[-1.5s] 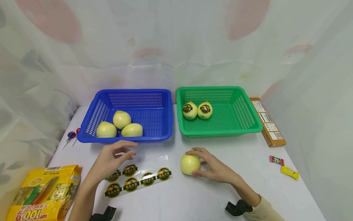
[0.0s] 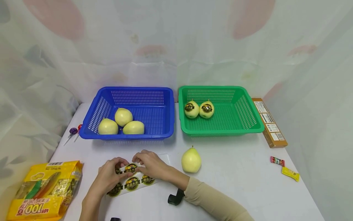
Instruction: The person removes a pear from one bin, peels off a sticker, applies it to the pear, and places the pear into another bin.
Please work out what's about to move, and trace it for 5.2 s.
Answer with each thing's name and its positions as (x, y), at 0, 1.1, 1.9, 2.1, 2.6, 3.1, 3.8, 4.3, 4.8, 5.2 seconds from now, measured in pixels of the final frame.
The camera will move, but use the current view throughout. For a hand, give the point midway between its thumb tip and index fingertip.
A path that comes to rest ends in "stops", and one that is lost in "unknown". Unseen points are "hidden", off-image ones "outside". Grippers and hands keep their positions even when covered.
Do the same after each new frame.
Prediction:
black and gold sticker: (131, 168) (135, 167) (191, 159) (193, 160) (191, 160) (194, 158) (194, 160) stops
left hand: (126, 171) (123, 161) (151, 160) (172, 162) (184, 161) stops
right hand: (129, 167) (132, 165) (189, 155) (190, 158) (189, 157) (189, 152) (190, 148) (193, 156) (193, 162) (193, 159)

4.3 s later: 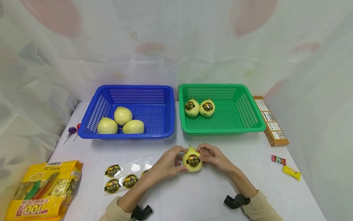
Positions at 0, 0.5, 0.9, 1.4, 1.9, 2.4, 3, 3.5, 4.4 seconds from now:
yellow pear: (192, 160) (192, 160) (192, 160) (191, 160) (192, 160) (193, 162) (194, 160) (210, 151) (224, 109)
black and gold sticker: (193, 161) (192, 162) (193, 161) (192, 161) (192, 160) (194, 162) (197, 160) (217, 148) (224, 105)
left hand: (185, 163) (185, 163) (187, 162) (186, 162) (186, 162) (188, 162) (179, 153) (190, 135) (194, 131)
right hand: (194, 155) (194, 162) (194, 158) (190, 156) (190, 161) (189, 162) (188, 163) (209, 151) (215, 105)

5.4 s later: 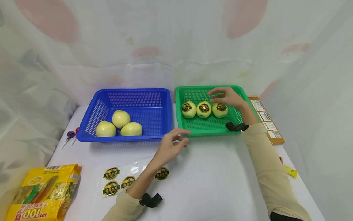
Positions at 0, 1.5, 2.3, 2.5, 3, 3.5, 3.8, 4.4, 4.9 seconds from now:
yellow pear: (131, 130) (132, 129) (156, 117) (177, 135) (197, 158) stops
left hand: (186, 138) (138, 138) (136, 138) (136, 139) (142, 143) (138, 157) (146, 170) (146, 171) (151, 174)
right hand: (205, 99) (126, 128) (150, 115) (172, 133) (190, 155) (195, 157) (178, 161) (155, 168) (155, 175)

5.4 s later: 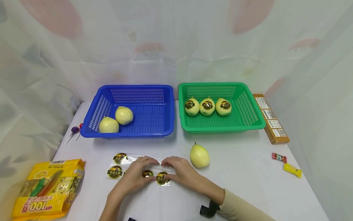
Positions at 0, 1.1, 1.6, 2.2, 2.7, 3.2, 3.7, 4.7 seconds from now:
clear sticker sheet: (140, 169) (140, 169) (139, 168) (139, 171) (139, 173) (140, 174) stops
black and gold sticker: (163, 178) (162, 177) (162, 161) (161, 166) (162, 168) (176, 161) (203, 156) (198, 158)
left hand: (154, 172) (154, 169) (152, 164) (152, 165) (152, 166) (152, 166) (170, 168) (193, 158)
right hand: (158, 172) (159, 165) (158, 160) (158, 164) (158, 166) (176, 161) (200, 153) (196, 154)

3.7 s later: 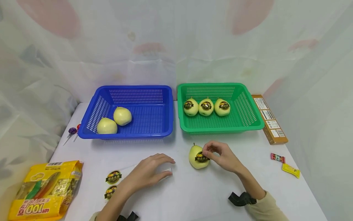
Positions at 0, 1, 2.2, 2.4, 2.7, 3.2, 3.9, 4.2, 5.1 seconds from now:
yellow pear: (199, 157) (197, 159) (197, 160) (197, 160) (197, 160) (197, 160) (196, 161) (196, 161) (210, 144)
black and gold sticker: (202, 157) (197, 159) (199, 159) (198, 159) (197, 158) (199, 157) (198, 159) (197, 158) (216, 139)
left hand: (169, 169) (192, 159) (191, 160) (191, 160) (190, 158) (190, 159) (189, 160) (189, 159) (186, 134)
right hand: (199, 154) (195, 155) (193, 147) (194, 147) (194, 150) (189, 153) (198, 154) (197, 153) (204, 145)

